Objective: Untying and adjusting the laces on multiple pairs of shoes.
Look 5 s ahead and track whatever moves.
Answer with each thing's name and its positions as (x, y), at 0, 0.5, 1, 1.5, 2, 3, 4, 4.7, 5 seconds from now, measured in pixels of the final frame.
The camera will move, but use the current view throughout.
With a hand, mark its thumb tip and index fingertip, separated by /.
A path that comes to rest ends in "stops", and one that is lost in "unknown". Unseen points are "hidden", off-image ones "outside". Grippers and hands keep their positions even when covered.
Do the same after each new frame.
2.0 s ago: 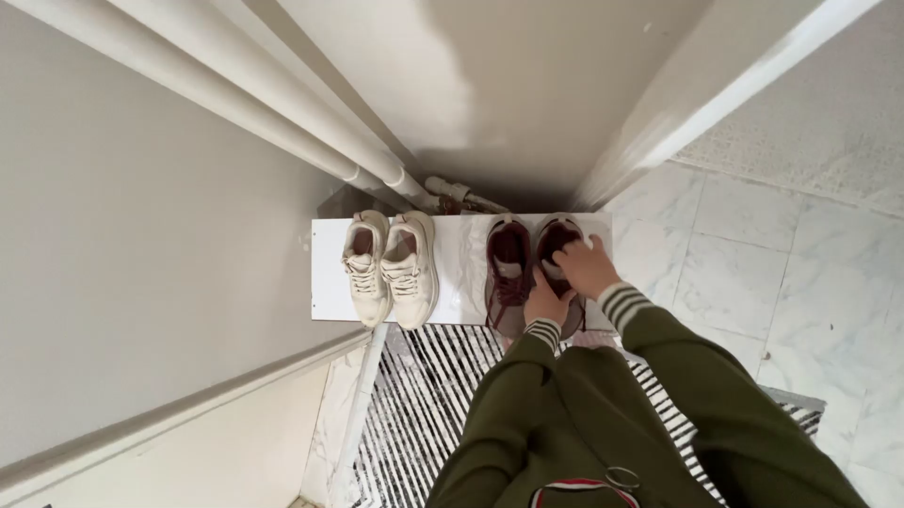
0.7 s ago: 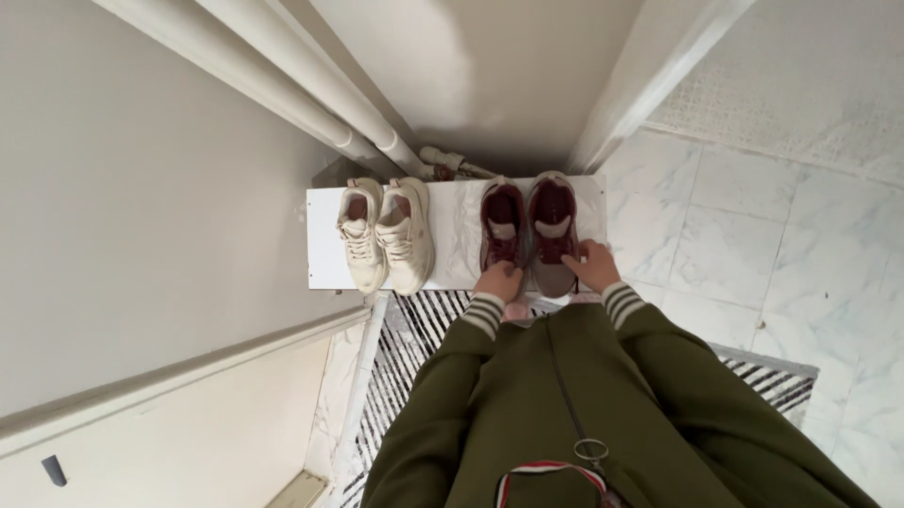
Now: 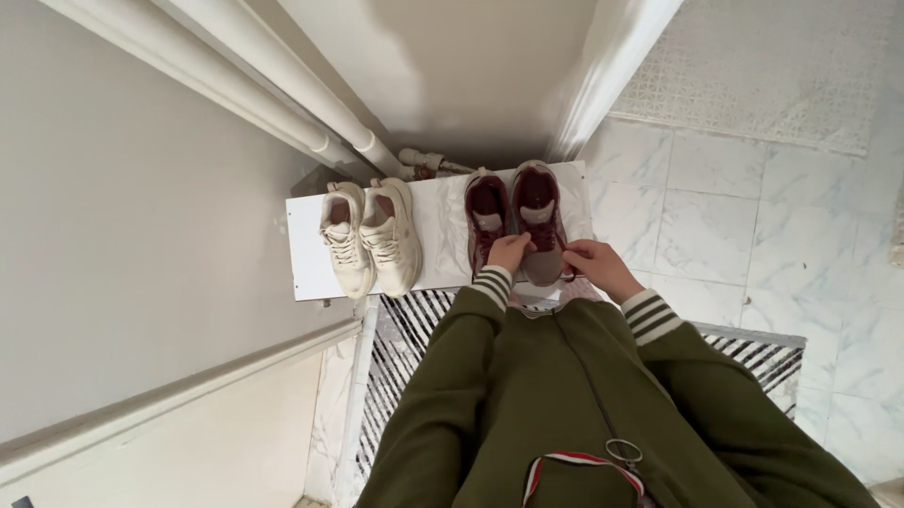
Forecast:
grey sneaker with maroon laces: (538, 222) (537, 221) (543, 225) (540, 224) (545, 231) (557, 241) (554, 226) stops
left hand: (530, 232)/(528, 238) (540, 229)/(555, 240) (555, 256)/(553, 260) (529, 234)/(531, 219) (516, 238)/(514, 234) (557, 253)/(543, 243) (525, 295)/(519, 297) (541, 250)/(530, 248) (525, 250)/(521, 252)
right hand: (564, 255)/(565, 250) (551, 278)/(549, 270) (552, 241)/(552, 240) (549, 255)/(547, 239) (549, 236)/(555, 252) (556, 250)/(577, 248) (557, 222)/(564, 224) (565, 226)/(572, 229) (576, 212)/(585, 213)

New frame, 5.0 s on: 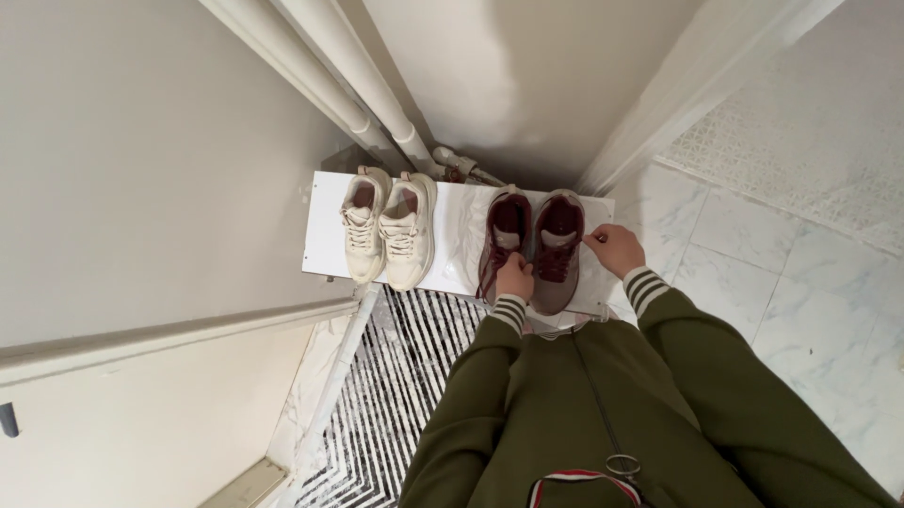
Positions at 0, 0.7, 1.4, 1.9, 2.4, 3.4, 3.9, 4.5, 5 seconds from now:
left hand: (526, 264)/(523, 265) (533, 255)/(535, 260) (560, 266)/(551, 264) (550, 255)/(550, 251) (516, 234)/(526, 249) (539, 257)/(533, 263) (538, 253)/(551, 267) (525, 247)/(533, 259) (534, 235)/(541, 246)
right hand: (585, 237)/(593, 241) (576, 272)/(571, 276) (559, 260)/(562, 254) (561, 254)/(564, 248) (567, 251)/(569, 250) (578, 243)/(583, 244) (577, 279)/(568, 276) (573, 264)/(574, 250) (555, 285)/(554, 276)

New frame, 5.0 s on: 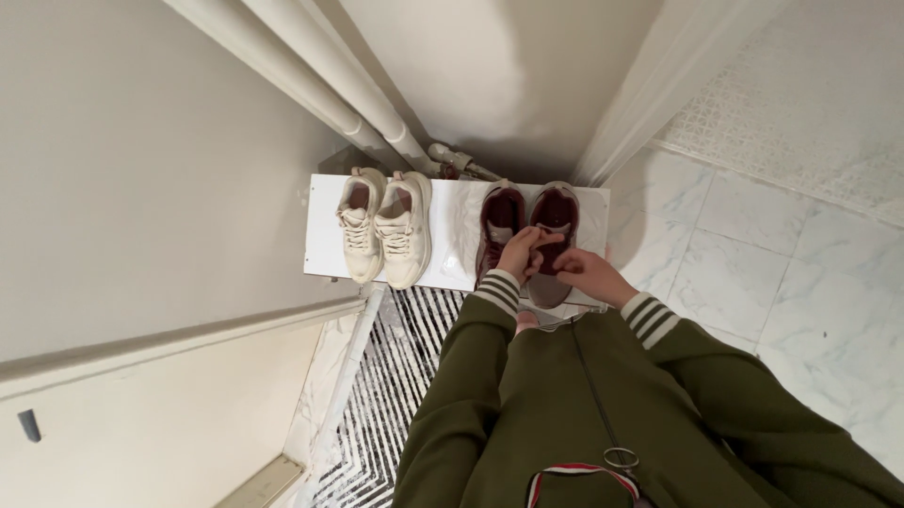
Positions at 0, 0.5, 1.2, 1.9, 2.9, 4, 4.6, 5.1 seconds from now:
grey sneaker with maroon laces: (554, 244) (557, 243) (556, 242) (555, 243) (553, 244) (561, 221) stops
left hand: (534, 228)/(542, 238) (553, 249)/(552, 258) (544, 237)/(545, 232) (527, 241)/(533, 241) (512, 249)/(516, 250) (523, 282)/(519, 277) (454, 280)/(449, 270) (479, 215)/(488, 206)
right hand: (557, 277)/(556, 267) (549, 237)/(556, 236) (563, 236)/(563, 231) (570, 251)/(576, 247) (578, 245)/(587, 249) (578, 274)/(587, 239) (615, 304)/(612, 301) (518, 243)/(523, 236)

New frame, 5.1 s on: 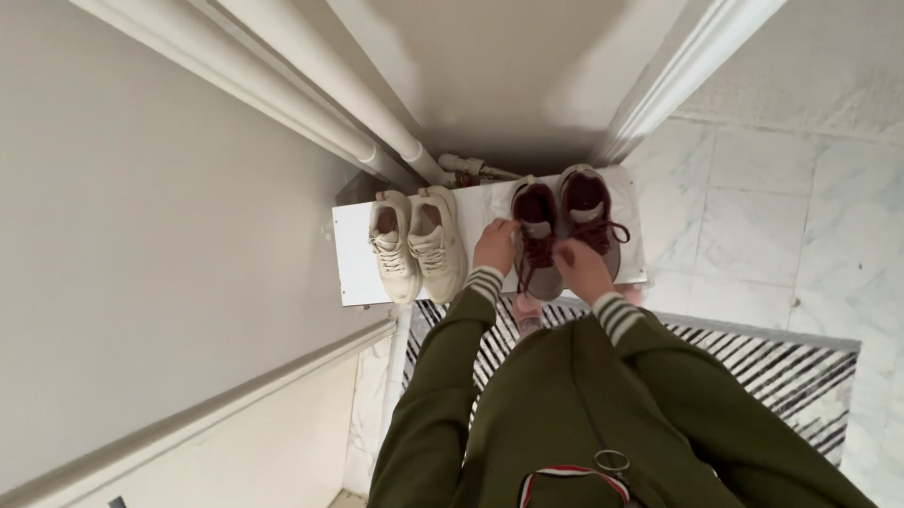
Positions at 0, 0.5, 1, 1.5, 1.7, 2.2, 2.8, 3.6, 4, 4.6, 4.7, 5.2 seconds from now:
left hand: (509, 235)/(517, 224) (519, 241)/(522, 217) (521, 236)/(526, 214) (518, 251)/(517, 236) (543, 254)/(532, 261) (506, 249)/(498, 263) (497, 247)/(492, 244) (547, 249)/(540, 243) (542, 245)/(539, 240) (550, 251)/(546, 248) stops
right hand: (554, 258)/(558, 250) (535, 236)/(533, 226) (546, 233)/(540, 220) (550, 265)/(549, 263) (546, 269)/(544, 267) (568, 251)/(567, 247) (548, 242)/(548, 240) (549, 243)/(547, 236) (548, 248)/(545, 238) (554, 252)/(556, 246) (557, 249)/(555, 245) (562, 255)/(565, 249)

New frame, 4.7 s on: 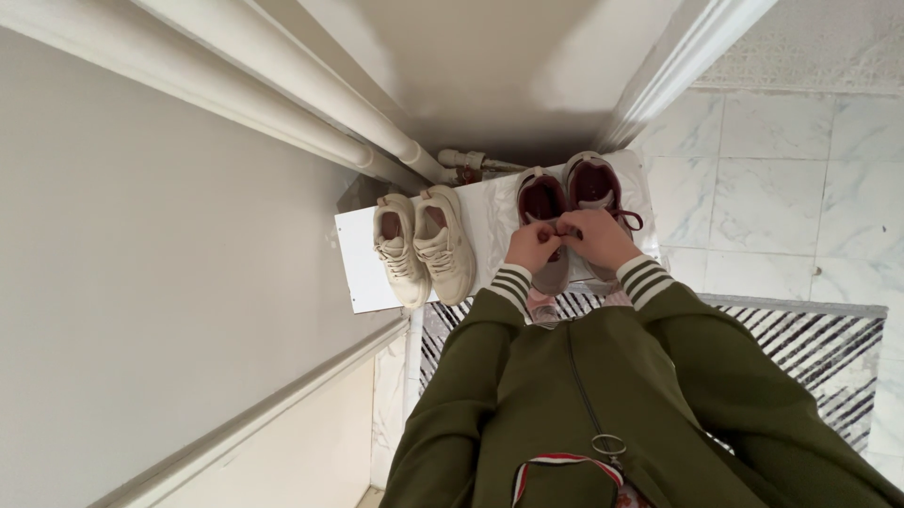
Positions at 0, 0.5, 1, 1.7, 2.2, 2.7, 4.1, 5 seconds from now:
left hand: (557, 239)/(552, 235) (554, 241)/(554, 235) (556, 236)/(556, 235) (550, 234)/(547, 231) (541, 244)/(544, 233) (524, 232)/(519, 207) (531, 234)/(527, 229) (458, 239)/(464, 235)
right hand: (563, 237)/(561, 233) (568, 242)/(571, 236) (563, 239)/(566, 237) (574, 236)/(569, 235) (600, 198)/(589, 205) (630, 203)/(622, 196) (542, 226)/(540, 228) (557, 229)/(558, 219)

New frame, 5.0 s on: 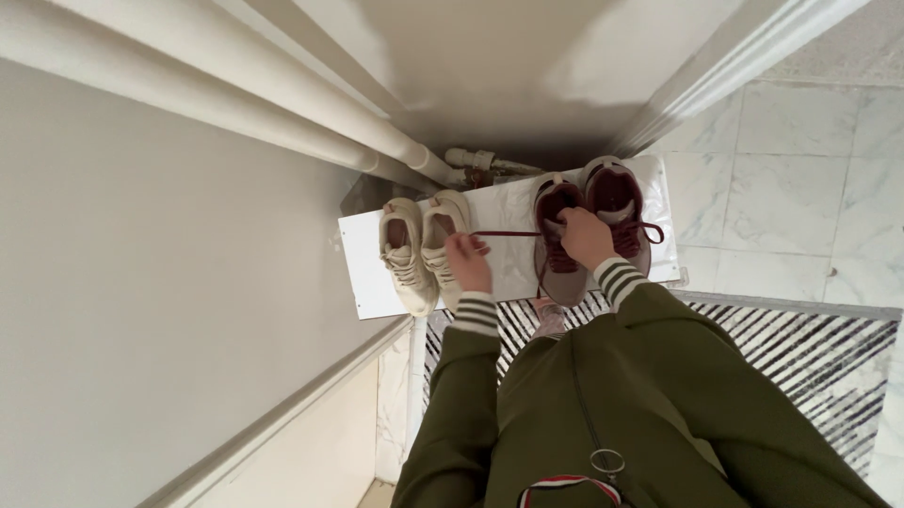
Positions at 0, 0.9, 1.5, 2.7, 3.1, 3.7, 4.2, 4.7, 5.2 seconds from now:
grey sneaker with maroon laces: (561, 240) (550, 232) (554, 226) (536, 228) stops
left hand: (460, 238)/(467, 235) (512, 278)/(497, 261) (544, 264)/(552, 285) (568, 285)/(572, 270) (567, 264)/(572, 253) (554, 215)/(556, 213) (555, 210)/(556, 209) (552, 213)/(560, 209) (528, 223)/(535, 202)
right hand: (562, 228)/(562, 218) (576, 220)/(561, 208) (579, 275)/(576, 264) (572, 285)/(570, 275) (572, 269)/(569, 262) (563, 216)/(573, 210) (567, 215)/(573, 210) (563, 218)/(566, 216) (643, 219)/(642, 219)

